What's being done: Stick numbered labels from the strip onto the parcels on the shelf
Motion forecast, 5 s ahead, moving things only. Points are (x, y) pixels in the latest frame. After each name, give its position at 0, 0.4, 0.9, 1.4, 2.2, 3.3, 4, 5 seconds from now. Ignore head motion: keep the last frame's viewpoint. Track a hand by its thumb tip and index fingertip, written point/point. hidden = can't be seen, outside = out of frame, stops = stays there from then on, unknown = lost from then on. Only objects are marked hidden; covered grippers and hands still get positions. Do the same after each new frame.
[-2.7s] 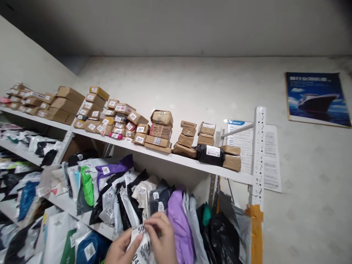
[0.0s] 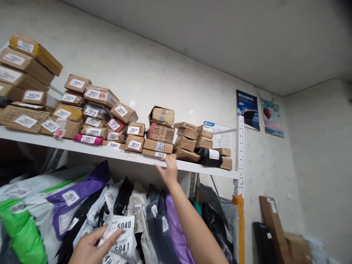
strip of numbered labels: (118, 246) (128, 239) (135, 218) (139, 225) (134, 220) (141, 192) (135, 199) (121, 216)
label 5040: (122, 224) (132, 206) (134, 186) (158, 146) stops
label 5041: (120, 247) (134, 223) hidden hidden (136, 189) (146, 158) (159, 133) (161, 134)
label 5042: hidden hidden hidden (142, 210) (138, 205) (146, 170) (154, 196) (135, 204)
label 5043: hidden hidden hidden (142, 229) (139, 219) (145, 183) hidden hidden
left hand: (123, 226)/(122, 229) (131, 212)/(131, 211) (142, 196)/(135, 208) (139, 212)/(127, 230) (137, 196)/(137, 191) (147, 179)/(141, 189) (132, 179)/(130, 190) (126, 186)/(125, 177)
right hand: (156, 164)/(158, 164) (133, 208)/(134, 200) (140, 181)/(138, 181) (160, 145)/(162, 141) (139, 184)/(139, 179) (151, 153)/(150, 155) (155, 138)/(155, 137) (142, 204)/(147, 180)

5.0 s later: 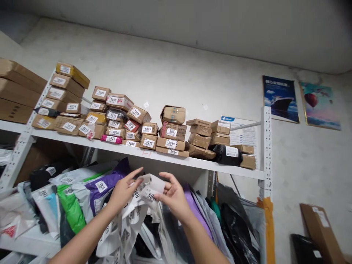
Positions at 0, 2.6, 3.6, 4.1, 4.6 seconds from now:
strip of numbered labels: (139, 204) (150, 210) hidden hidden (182, 238)
label 5042: (150, 195) (173, 115) stops
label 5043: hidden (147, 189) (196, 155) (196, 152) (201, 154)
label 5044: hidden (153, 201) hidden hidden (185, 218)
left hand: (142, 179)/(141, 172) (151, 194)/(148, 203) unknown
right hand: (155, 195)/(160, 174) (153, 192)/(147, 185) (199, 154)/(197, 155) (196, 151)/(202, 146) (195, 186)/(188, 182)

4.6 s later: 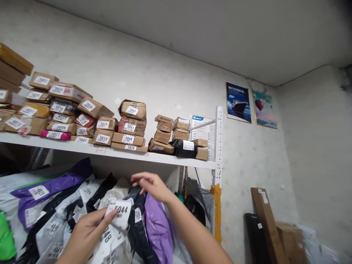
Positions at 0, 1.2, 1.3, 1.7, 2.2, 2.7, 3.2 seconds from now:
strip of numbered labels: (113, 231) (134, 204) (132, 205) (119, 209) (123, 197) (153, 215) outside
label 5044: (119, 210) (159, 137) (162, 136) stops
label 5045: hidden (142, 183) (138, 184) (125, 186) (129, 175) (162, 192) (188, 232)
left hand: (118, 211)/(112, 226) (143, 183)/(138, 191) (138, 187)/(135, 193) (126, 191)/(126, 193) (128, 179)/(127, 187) (156, 191)/(153, 202) (179, 238)/(174, 246)
right hand: (140, 178)/(136, 176) (162, 139)/(160, 138) (165, 136)/(163, 135) (164, 137)/(164, 131) (150, 148)/(147, 147) (159, 190)/(160, 190) (185, 229)/(183, 228)

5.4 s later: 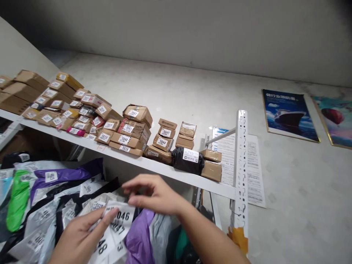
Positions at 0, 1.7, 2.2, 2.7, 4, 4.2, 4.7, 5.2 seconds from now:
strip of numbered labels: (112, 235) (114, 213) (116, 148) (110, 146) (77, 193) (67, 206) (119, 208) (121, 216)
left hand: (120, 213)/(114, 226) (121, 187)/(119, 194) (153, 153)/(154, 146) (158, 151)/(155, 154) unknown
right hand: (130, 194)/(121, 185) (156, 135)/(170, 120) (157, 135)/(171, 120) (157, 134)/(170, 119) (157, 135)/(167, 121) (157, 135)/(167, 121) (133, 177)/(134, 163) (148, 177)/(147, 179)

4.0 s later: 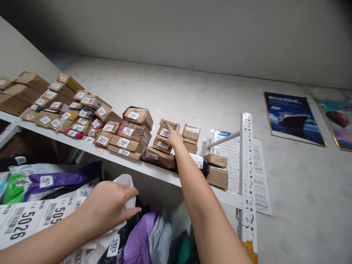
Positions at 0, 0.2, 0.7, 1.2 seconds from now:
strip of numbered labels: (69, 203) (56, 219) (114, 222) (117, 230)
right hand: (157, 138)/(168, 124) (158, 138)/(168, 123) (131, 186)/(133, 169) (148, 185)/(147, 187)

